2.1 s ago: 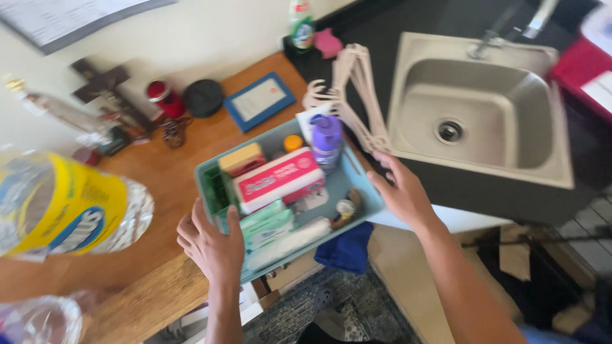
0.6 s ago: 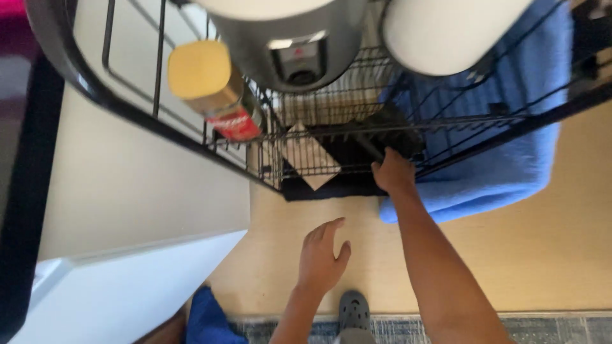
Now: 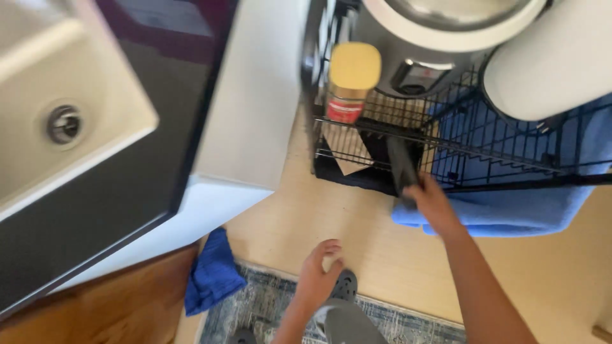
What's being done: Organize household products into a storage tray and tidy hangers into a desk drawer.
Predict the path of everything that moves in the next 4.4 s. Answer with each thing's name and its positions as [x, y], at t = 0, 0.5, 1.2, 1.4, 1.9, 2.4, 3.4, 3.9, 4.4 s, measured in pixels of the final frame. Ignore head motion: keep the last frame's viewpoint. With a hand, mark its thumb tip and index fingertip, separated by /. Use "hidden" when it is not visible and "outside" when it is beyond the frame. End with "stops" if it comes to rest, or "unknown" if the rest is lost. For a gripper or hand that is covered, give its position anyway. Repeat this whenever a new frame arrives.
roll of black garbage bags: [402, 170] outside hidden hidden hidden hidden hidden hidden hidden
left hand: [341, 261]/[335, 243] outside outside outside outside outside outside outside outside
right hand: [407, 188]/[407, 175] outside outside outside outside outside outside outside outside

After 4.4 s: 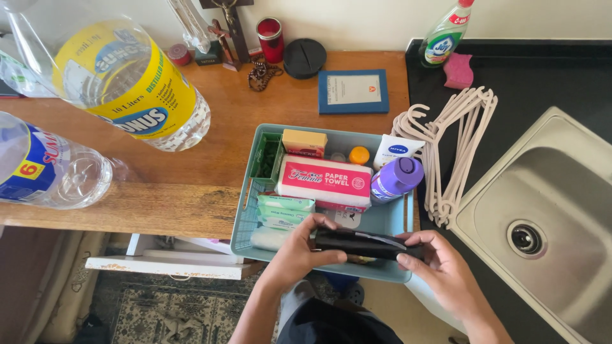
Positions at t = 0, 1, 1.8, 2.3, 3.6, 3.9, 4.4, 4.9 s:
light blue plastic storage tray: [325, 201] [325, 201] [325, 201] [325, 201] [328, 205] [335, 230] outside outside
roll of black garbage bags: [368, 246] [351, 226] [353, 240] [354, 240] [320, 217] stops
left hand: [338, 247]/[331, 231] [338, 232]/[338, 225] [340, 239]/[339, 231] [338, 233]/[338, 229] [252, 194]/[253, 186] [261, 192]/[258, 206] [362, 292]/[353, 293] outside
right hand: [404, 259]/[406, 246] [366, 238]/[367, 219] [363, 240]/[364, 236] [371, 242]/[367, 236] [432, 207]/[405, 213] [439, 245]/[417, 242] outside outside

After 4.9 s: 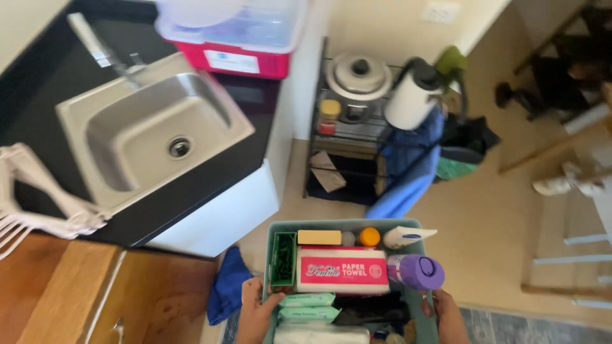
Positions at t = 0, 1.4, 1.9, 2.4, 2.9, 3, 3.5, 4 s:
light blue plastic storage tray: [349, 291] [374, 176] [384, 153] [378, 137] [367, 121] [365, 118] [362, 112] [360, 117]
left hand: [281, 295]/[271, 290] [318, 184]/[320, 169] [335, 163]/[334, 149] [332, 145]/[330, 133] [326, 129]/[324, 130] [322, 129]/[320, 127] [322, 115]/[318, 109] [331, 118]/[324, 109]
right hand: [434, 288]/[419, 289] [419, 200]/[418, 187] [423, 173]/[421, 162] [410, 148]/[407, 146] [395, 126]/[394, 122] [392, 121]/[391, 115] [388, 114]/[387, 109] [382, 126]/[382, 123]

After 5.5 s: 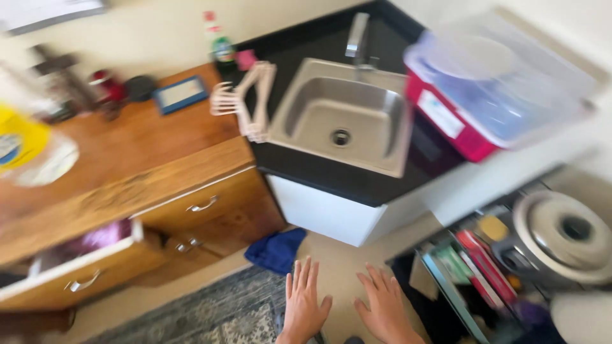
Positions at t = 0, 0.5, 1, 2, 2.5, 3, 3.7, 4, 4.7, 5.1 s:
white drawer with wooden front: [76, 260] [76, 260] [76, 260] [77, 274] [76, 277] [75, 288] [61, 291] [63, 298] stops
left hand: [328, 299]/[314, 262] [217, 307]/[189, 279] [119, 285]/[98, 254] [71, 270]/[74, 258] [76, 280]/[77, 278] [92, 303]/[101, 291] [103, 273]/[108, 271] [140, 175]/[145, 170] [192, 150]/[187, 143] [196, 139]/[195, 136]
right hand: [356, 301]/[360, 273] [219, 305]/[217, 282] [126, 279]/[128, 260] [72, 254]/[71, 242] [67, 265]/[59, 260] [53, 290]/[61, 285] [113, 225]/[121, 224] [197, 123]/[207, 120] [227, 124]/[233, 123] [216, 126]/[221, 126]

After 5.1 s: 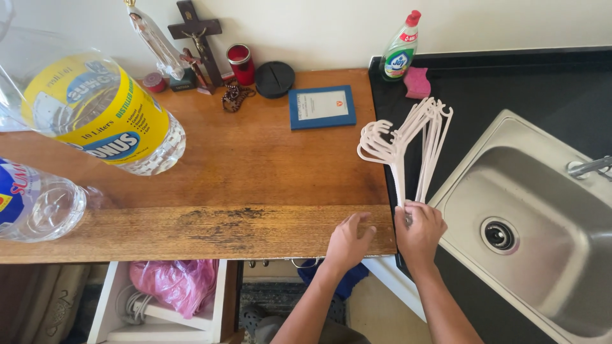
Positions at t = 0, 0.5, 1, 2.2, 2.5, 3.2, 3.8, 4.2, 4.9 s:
pale pink plastic hanger: [411, 153] [381, 167] [266, 242] [175, 299] [174, 293] [175, 276] [188, 270] [195, 268] [198, 274]
left hand: [373, 228]/[366, 214] [371, 203]/[367, 185] [239, 256]/[262, 252] [115, 338]/[117, 333] [107, 325]/[117, 317] [142, 289]/[152, 288] [158, 274]/[163, 272] [171, 283]/[162, 265] [180, 288]/[172, 283]
right hand: [398, 210]/[404, 210] [371, 238]/[378, 236] [302, 263]/[294, 257] [190, 294]/[194, 299] [178, 293]/[183, 287] [174, 282]/[185, 274] [180, 285]/[191, 274] [187, 279]/[200, 263] [238, 315]/[243, 309]

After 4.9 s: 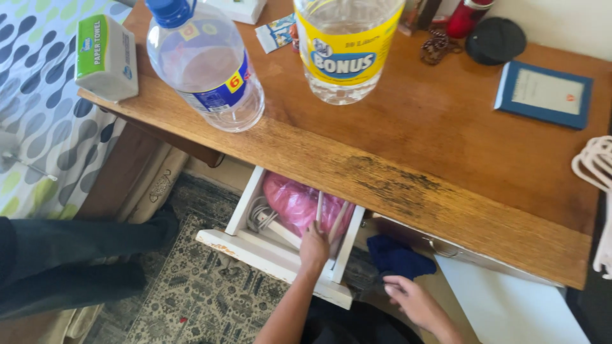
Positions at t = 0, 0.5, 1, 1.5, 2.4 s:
small bunch of pale pink hangers: [598, 182] outside outside outside [347, 272]
left hand: [324, 232]/[314, 223] [341, 238]/[318, 230] [516, 291]/[510, 274] [586, 320]/[570, 297] [284, 277]/[294, 261]
right hand: [388, 288]/[385, 281] outside outside outside [377, 285]/[374, 276]

